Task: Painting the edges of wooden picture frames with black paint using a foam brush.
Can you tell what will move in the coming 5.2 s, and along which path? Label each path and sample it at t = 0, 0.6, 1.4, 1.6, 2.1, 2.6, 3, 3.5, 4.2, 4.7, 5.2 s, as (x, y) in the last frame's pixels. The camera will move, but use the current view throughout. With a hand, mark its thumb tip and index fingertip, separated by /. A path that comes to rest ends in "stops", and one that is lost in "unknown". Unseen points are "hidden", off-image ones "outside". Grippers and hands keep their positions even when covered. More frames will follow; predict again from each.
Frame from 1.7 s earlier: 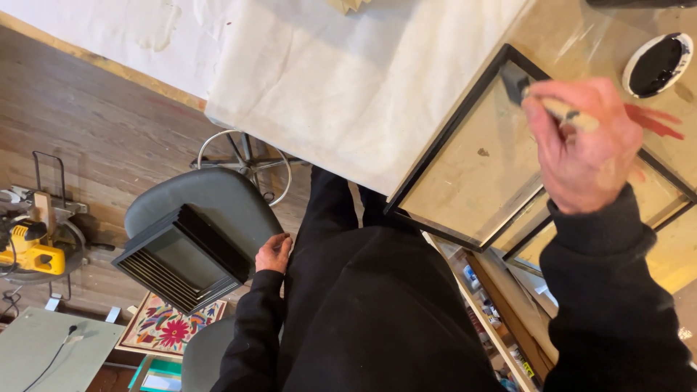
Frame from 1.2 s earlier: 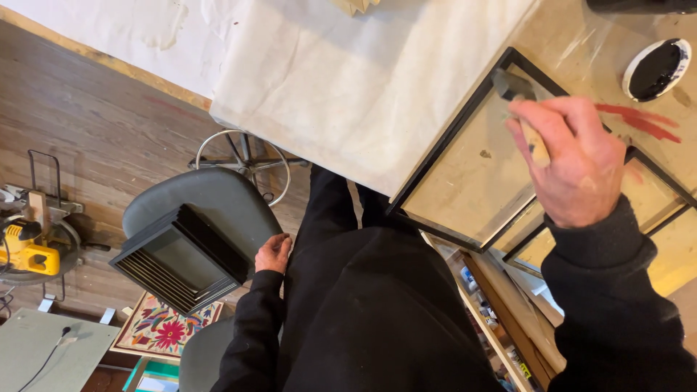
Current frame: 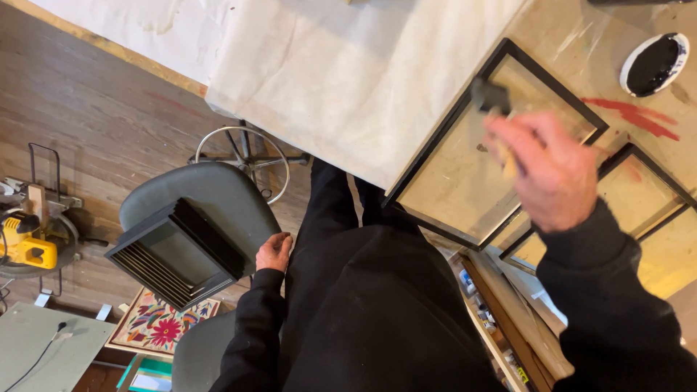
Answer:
foam brush with wooden handle: (499, 125) (465, 170) (457, 167) (461, 177) (449, 196) (438, 228) (430, 215) (588, 57) (608, 76) (612, 67) (606, 64)
right hand: (496, 142)/(498, 121) (462, 184)/(461, 164) (462, 175)/(451, 161) (456, 196)/(448, 176) (451, 209)/(440, 194) (437, 242)/(430, 223) (424, 220)/(423, 205) (583, 62)/(576, 61) (625, 56)/(612, 59) (621, 54)/(606, 57) (615, 54)/(602, 59)

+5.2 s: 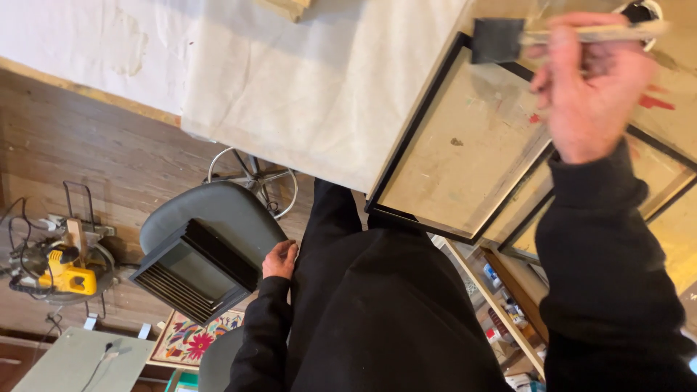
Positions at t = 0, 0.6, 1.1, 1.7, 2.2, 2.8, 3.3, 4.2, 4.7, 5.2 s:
foam brush with wooden handle: (558, 38) (617, 70) (617, 88) (632, 96) (619, 99) (622, 112) (624, 105) (660, 136) outside (654, 326)
left hand: (295, 246)/(292, 242) (294, 242)/(292, 239) (292, 242)/(289, 238) (291, 240)/(288, 236) (289, 238)/(286, 234) (287, 238)/(283, 233) (286, 237)/(282, 232) (287, 238)/(282, 233) (290, 242)/(290, 238) (302, 252)/(302, 254)
right hand: (563, 26)/(553, 34) (623, 60)/(611, 62) (626, 78)/(614, 79) (638, 91)/(627, 90) (628, 93)/(616, 87) (628, 109)/(611, 116) (637, 102)/(628, 97) (673, 138)/(650, 143) outside (648, 337)/(653, 328)

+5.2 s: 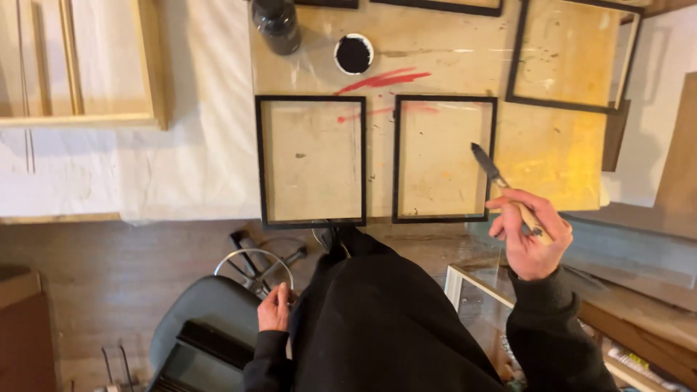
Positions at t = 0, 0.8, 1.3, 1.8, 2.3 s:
foam brush with wooden handle: (507, 189) outside outside (694, 152) (677, 175)
left hand: (284, 286)/(290, 291) (496, 162)/(493, 157) outside outside outside
right hand: (510, 202)/(508, 191) (661, 126)/(692, 110) (671, 85)/outside (654, 170)/(670, 158) (642, 191)/(652, 186)

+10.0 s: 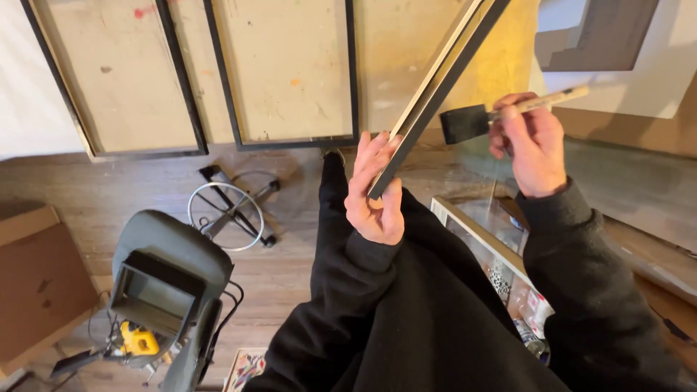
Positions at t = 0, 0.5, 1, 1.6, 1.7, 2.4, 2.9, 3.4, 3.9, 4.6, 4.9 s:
foam brush with wooden handle: (506, 111) (439, 127) (428, 123) (426, 116) (446, 102) (500, 76) (471, 61) (462, 63) (460, 66) (469, 58) (420, 141)
black picture frame with bare wood edge: (436, 93) (429, 108) (429, 105) (428, 102) (433, 101) (435, 103) (437, 103) (435, 102) (432, 103) stops
left hand: (391, 177)/(381, 155) (388, 188)/(379, 171) (390, 187)/(381, 172) (390, 185)/(381, 170) (390, 186)/(382, 171) (388, 191)/(382, 173) (388, 189)/(384, 170) (384, 192)/(382, 170) (380, 191)/(379, 169) stops
right hand: (510, 110)/(501, 112) (432, 129)/(434, 126) (420, 129)/(422, 123) (422, 123)/(420, 116) (431, 116)/(430, 110) (493, 73)/(491, 70) (471, 68)/(468, 48) (458, 73)/(461, 54) (456, 73)/(457, 55) (464, 72)/(464, 53) (442, 138)/(422, 127)

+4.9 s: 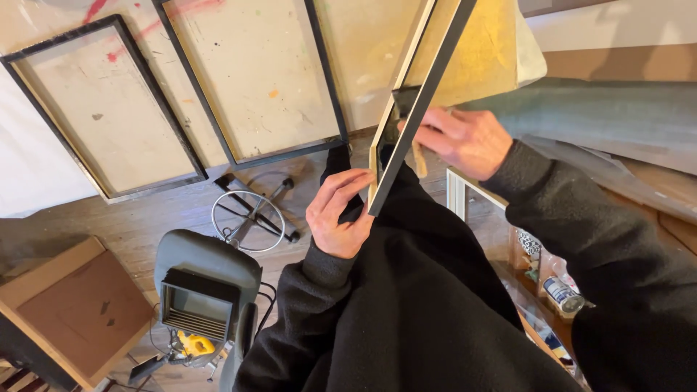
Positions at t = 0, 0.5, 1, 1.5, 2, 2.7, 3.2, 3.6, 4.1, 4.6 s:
foam brush with wooden handle: (412, 128) (405, 156) (403, 170) (421, 134) (419, 125) (534, 44) (537, 65) (458, 81) (437, 93) (439, 93)
black picture frame with bare wood edge: (412, 98) (411, 101) (408, 103) (410, 105) (409, 102) (410, 92) (401, 89) (429, 125) (435, 116) (442, 119)
left hand: (373, 195)/(368, 174) (371, 195)/(367, 173) (370, 195)/(365, 174) (371, 197)/(367, 176) (371, 194)/(365, 174) (370, 196)/(364, 175) (400, 101)/(407, 25) (447, 101)/(466, 27) (467, 66)/(455, 45) (478, 74)/(477, 20)
right hand: (435, 121)/(411, 114) (428, 162)/(412, 153) (418, 170)/(404, 162) (414, 139)/(413, 132) (424, 119)/(423, 120) (534, 37)/(524, 42) (541, 53)/(525, 57) (455, 79)/(448, 78) (431, 98)/(429, 94) (431, 97)/(434, 93)

